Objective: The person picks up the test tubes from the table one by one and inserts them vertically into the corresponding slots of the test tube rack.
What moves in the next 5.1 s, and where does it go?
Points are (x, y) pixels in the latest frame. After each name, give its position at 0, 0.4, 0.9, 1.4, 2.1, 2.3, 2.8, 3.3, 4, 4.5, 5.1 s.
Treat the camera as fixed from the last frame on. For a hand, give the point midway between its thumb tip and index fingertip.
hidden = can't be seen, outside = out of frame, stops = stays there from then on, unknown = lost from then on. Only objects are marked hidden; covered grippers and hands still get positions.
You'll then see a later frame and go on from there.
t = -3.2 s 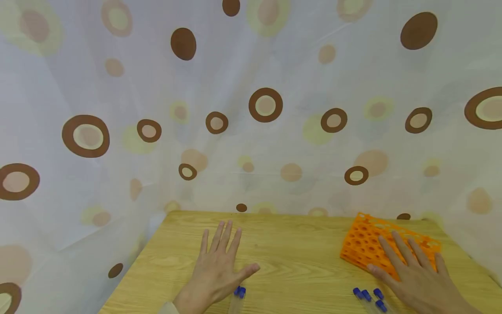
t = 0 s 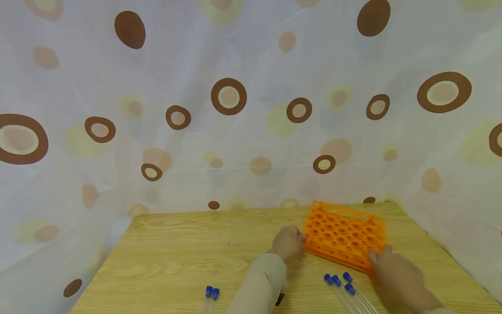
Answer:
orange test tube rack: (344, 236) (331, 236) (313, 236) (295, 238) (279, 244) (277, 248) (276, 258) (277, 267) (278, 270) stops
left hand: (308, 236) (297, 240) (282, 244) (267, 250) (249, 263) (247, 267) (242, 281) (242, 290) (246, 289) (251, 286) (250, 288)
right hand: (378, 256) (367, 255) (347, 251) unknown

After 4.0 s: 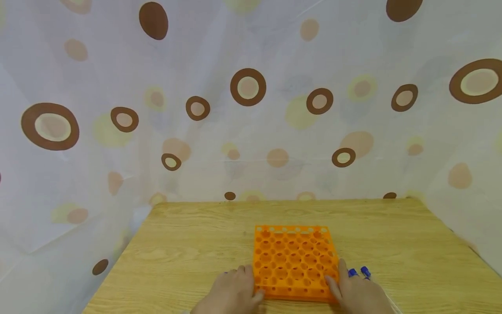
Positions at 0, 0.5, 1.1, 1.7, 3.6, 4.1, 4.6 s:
clear test tube with blue cap: (380, 290) (380, 290) (380, 290) (380, 290) (380, 290) (380, 285) (381, 280)

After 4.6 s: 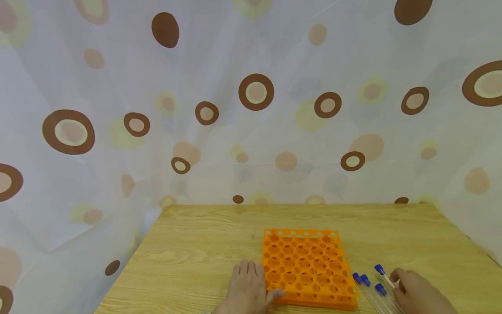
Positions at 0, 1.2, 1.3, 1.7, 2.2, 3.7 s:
clear test tube with blue cap: (394, 287) (360, 259) (359, 260) (355, 263) (352, 268) (355, 269)
right hand: (392, 282) (365, 245) (364, 246) (358, 250) (355, 255) (366, 258)

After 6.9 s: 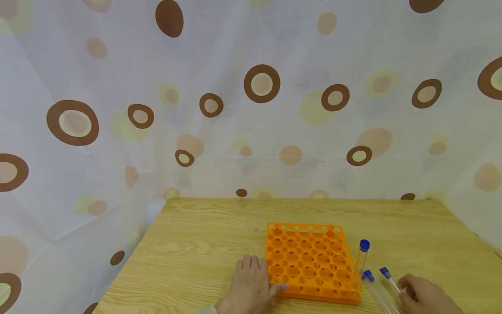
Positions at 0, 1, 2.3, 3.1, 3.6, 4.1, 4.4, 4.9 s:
clear test tube with blue cap: hidden (384, 265) (363, 250) (354, 253) stops

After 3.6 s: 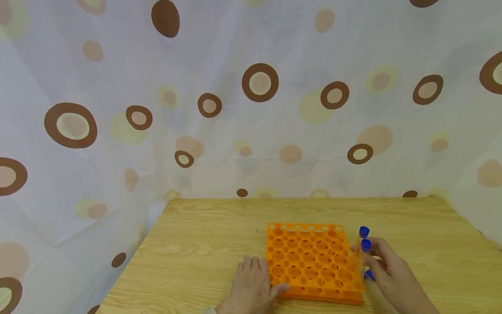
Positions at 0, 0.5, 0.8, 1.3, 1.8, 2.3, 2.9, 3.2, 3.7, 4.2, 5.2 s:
clear test tube with blue cap: (387, 297) (387, 297) (387, 297) (387, 297) (387, 297) (390, 296) (391, 293) (388, 285) (385, 273) (383, 259) (365, 233)
right hand: (361, 243) (376, 249) (385, 261) (386, 284) (385, 288) (386, 290) (389, 286) (385, 277) (379, 259) (377, 243) (369, 221)

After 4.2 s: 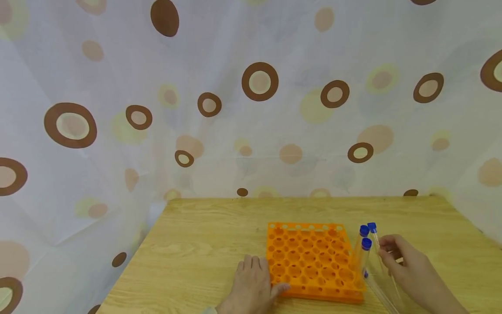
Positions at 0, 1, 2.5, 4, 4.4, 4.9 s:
clear test tube with blue cap: (383, 258) (365, 232) (351, 238) stops
right hand: (377, 242) (370, 221) (357, 228) (374, 240) (377, 255) (376, 276)

